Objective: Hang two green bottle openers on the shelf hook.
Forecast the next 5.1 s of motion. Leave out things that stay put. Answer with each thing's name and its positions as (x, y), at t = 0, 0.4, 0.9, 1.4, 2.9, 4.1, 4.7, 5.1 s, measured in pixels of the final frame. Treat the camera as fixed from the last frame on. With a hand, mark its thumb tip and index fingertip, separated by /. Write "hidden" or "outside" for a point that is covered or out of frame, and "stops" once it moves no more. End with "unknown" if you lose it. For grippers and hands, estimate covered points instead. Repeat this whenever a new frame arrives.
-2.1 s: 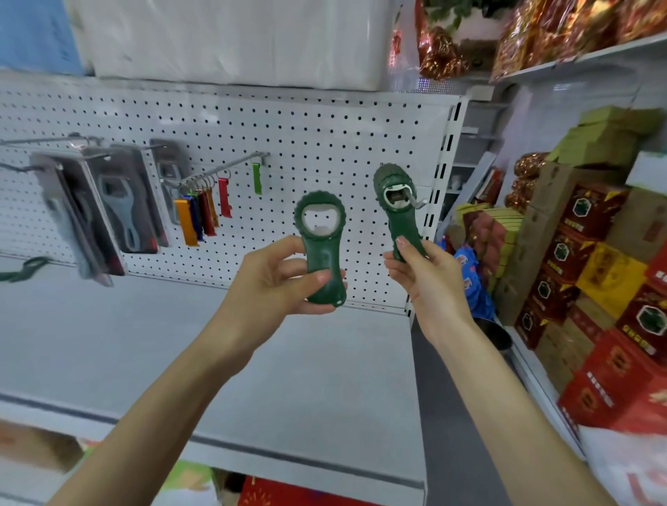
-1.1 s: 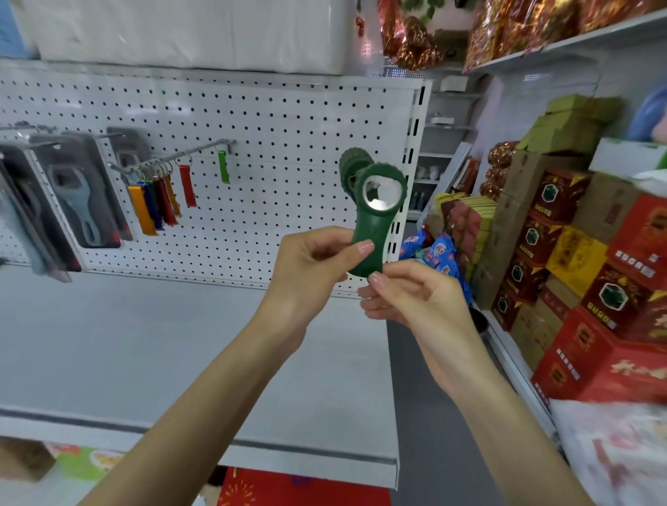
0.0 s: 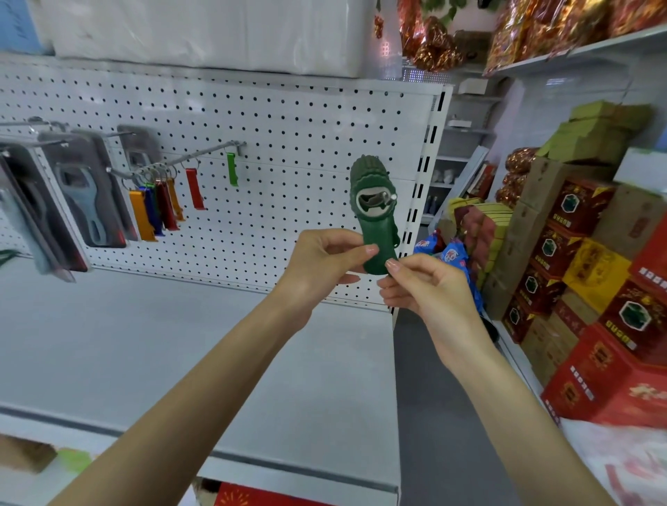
green bottle opener: (6, 256) (6, 256) (6, 256) (6, 256) (6, 256) outside outside outside
left hand: (374, 247)/(377, 251) (352, 244)/(346, 235) (241, 307)/(246, 250) outside outside outside outside outside
right hand: (387, 262)/(384, 268) (388, 260)/(388, 265) (283, 328)/(325, 280) outside/(51, 287) outside/(5, 264) outside outside outside

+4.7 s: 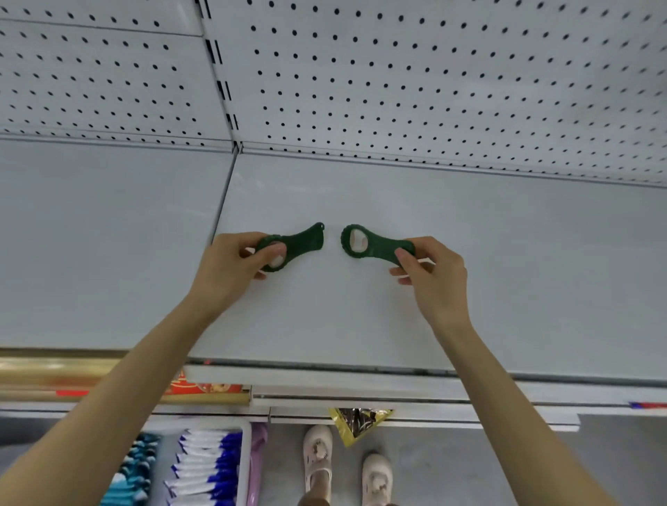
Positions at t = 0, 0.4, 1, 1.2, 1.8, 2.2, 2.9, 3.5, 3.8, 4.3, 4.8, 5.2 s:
green bottle opener: (292, 245) (352, 344) outside outside outside outside hidden outside outside outside outside outside
green bottle opener: (377, 245) (459, 360) outside outside outside hidden hidden outside outside outside outside outside
left hand: (280, 243)/(285, 243) (329, 326)/(340, 341) outside outside outside unknown
right hand: (403, 251)/(399, 249) (500, 351)/(484, 354) outside outside outside unknown

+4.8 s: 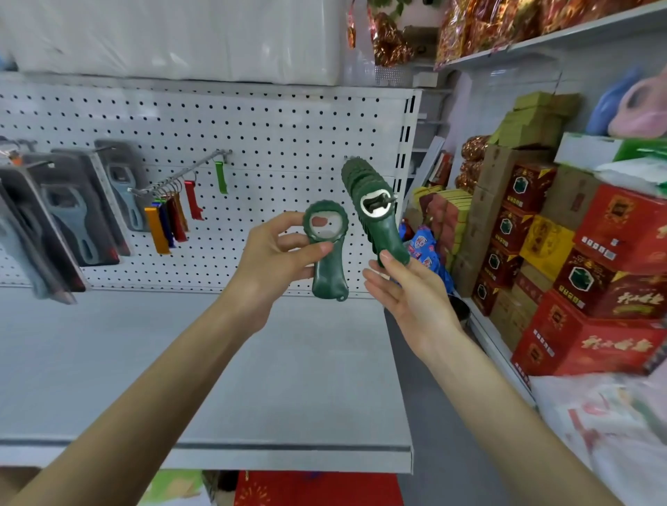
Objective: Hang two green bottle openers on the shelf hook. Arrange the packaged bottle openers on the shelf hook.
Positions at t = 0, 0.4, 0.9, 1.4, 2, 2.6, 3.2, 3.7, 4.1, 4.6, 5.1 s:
green bottle opener: (328, 251) (375, 255) (391, 237) (383, 229) (384, 226) stops
green bottle opener: (382, 224) (381, 197) hidden hidden hidden hidden hidden hidden hidden hidden hidden
gray packaged bottle openers: (60, 219) (60, 219) (60, 219) (60, 219) (60, 219) (60, 219) (60, 219) (60, 219) (60, 219) (63, 211) (83, 204)
left hand: (328, 246)/(325, 226) (373, 249)/(367, 239) (392, 228)/(379, 184) (382, 219)/(379, 178) (378, 222)/(376, 175) (315, 273)/(297, 243) (4, 337)/(11, 290) outside outside (24, 218)/(33, 164) (51, 191)/(64, 152)
right hand: (380, 254)/(377, 252) (398, 273)/(367, 278) (393, 258)/(389, 262) (389, 246)/(384, 251) (390, 245)/(386, 254) (354, 301)/(357, 307) (99, 329)/(157, 267) outside/(84, 231) (15, 258)/(85, 196) (31, 238)/(82, 211) (66, 209)/(110, 194)

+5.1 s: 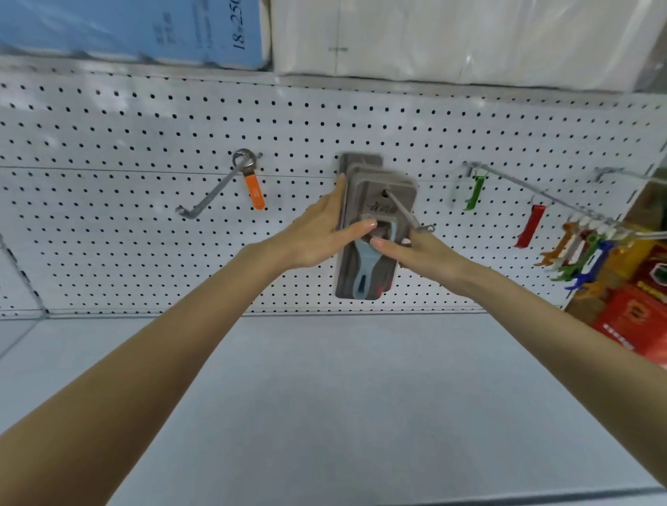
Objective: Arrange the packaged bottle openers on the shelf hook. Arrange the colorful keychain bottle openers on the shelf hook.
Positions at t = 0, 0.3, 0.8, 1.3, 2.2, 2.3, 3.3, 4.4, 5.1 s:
gray packaged bottle openers: (370, 232) (370, 222) (362, 210) stops
colorful keychain bottle openers: (584, 254) (584, 254) (584, 254) (584, 254) (584, 254) (584, 254) (584, 254) (578, 248) (568, 249)
left hand: (373, 221)/(349, 170) (369, 209)/(348, 165) (358, 196)/(331, 164) (356, 192)/(336, 180) (353, 284)/(332, 238) (369, 298)/(345, 250) (589, 286)/(507, 229) (613, 256)/(560, 211) (592, 251)/(546, 214)
right hand: (369, 240)/(378, 217) (370, 227)/(380, 200) (356, 210)/(366, 198) (356, 206)/(362, 207) (388, 313)/(410, 262) (400, 346)/(416, 286) (603, 311)/(582, 234) (576, 293)/(525, 241) (557, 277)/(528, 240)

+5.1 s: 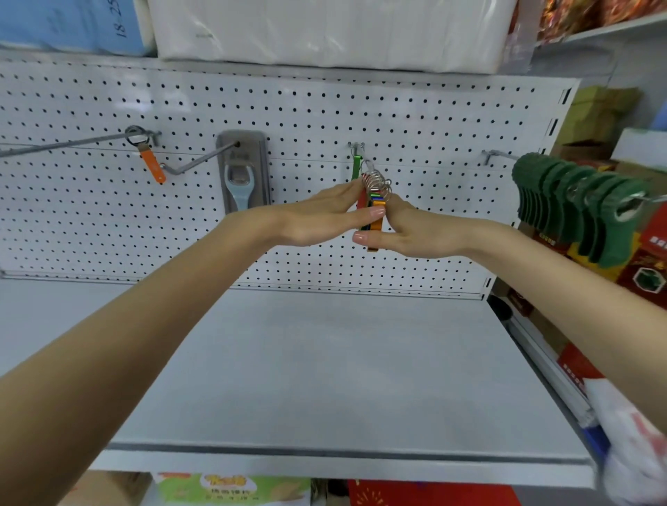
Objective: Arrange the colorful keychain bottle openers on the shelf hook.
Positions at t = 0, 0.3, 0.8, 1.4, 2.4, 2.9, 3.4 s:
colorful keychain bottle openers: (373, 212) (372, 208) (370, 202) (366, 193) (362, 176) stops
left hand: (378, 210)/(367, 182) (377, 204)/(367, 175) (373, 195)/(359, 168) (369, 187)/(357, 162) (363, 171)/(353, 158) (362, 170)/(349, 159) (344, 160)/(336, 156)
right hand: (352, 235)/(358, 207) (353, 227)/(361, 184) (358, 218)/(374, 174) (358, 208)/(372, 169) (363, 189)/(371, 164) (355, 188)/(358, 173) (377, 185)/(385, 163)

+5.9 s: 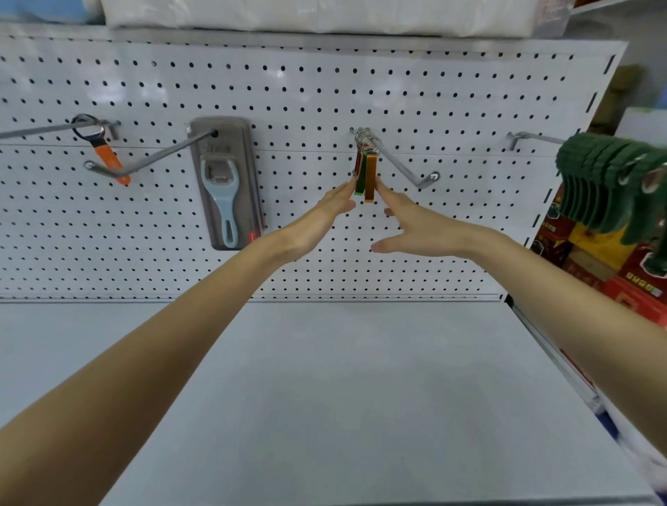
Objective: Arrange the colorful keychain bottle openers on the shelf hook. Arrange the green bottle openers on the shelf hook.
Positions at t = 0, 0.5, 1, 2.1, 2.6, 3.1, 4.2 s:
right hand: (368, 245)/(374, 172) (370, 252)/(377, 175) (375, 245)/(376, 182) (373, 253)/(380, 186) unknown

